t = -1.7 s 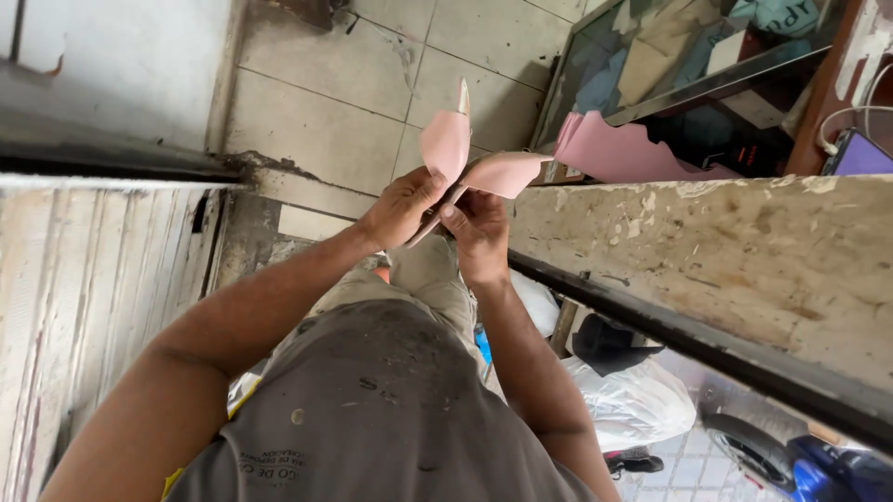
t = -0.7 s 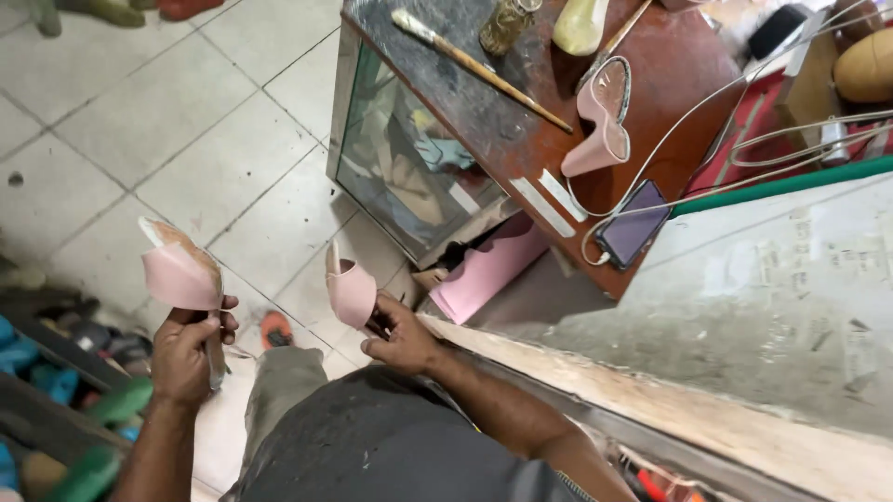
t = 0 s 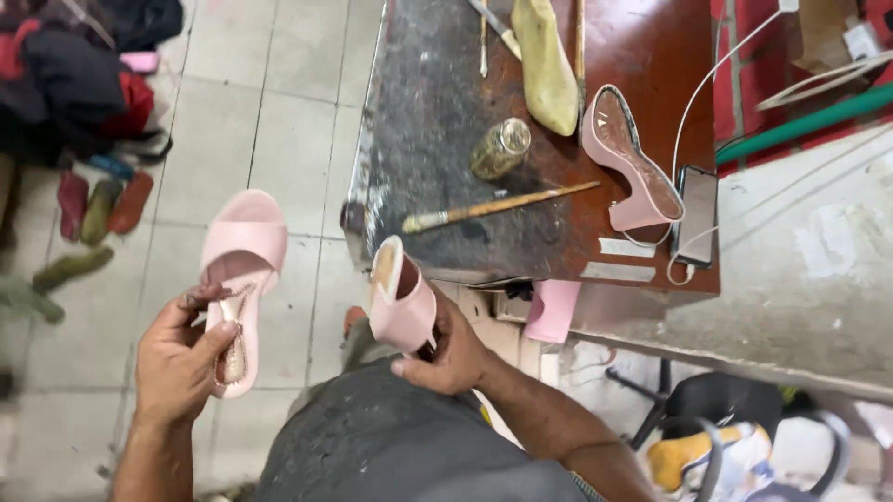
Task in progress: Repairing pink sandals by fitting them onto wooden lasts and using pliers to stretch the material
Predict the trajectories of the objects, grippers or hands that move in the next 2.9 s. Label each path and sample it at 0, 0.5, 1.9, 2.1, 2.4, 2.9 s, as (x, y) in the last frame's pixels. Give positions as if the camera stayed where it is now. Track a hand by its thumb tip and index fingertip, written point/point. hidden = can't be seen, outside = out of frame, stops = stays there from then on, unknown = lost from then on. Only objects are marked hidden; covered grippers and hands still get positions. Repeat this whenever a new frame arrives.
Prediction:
pink open-toe sandal: (241, 283) (178, 72) hidden outside outside outside
pink open-toe sandal: (403, 303) (621, 96) (651, 53) (613, 91) (618, 34) (622, 14)
left hand: (232, 323)/(218, 293) (131, 92)/(159, 70) unknown
right hand: (400, 361)/(404, 271) (599, 161)/(623, 138) (616, 100)/(646, 77) (587, 115)/(628, 104) (562, 58)/(618, 59) (576, 50)/(604, 41)

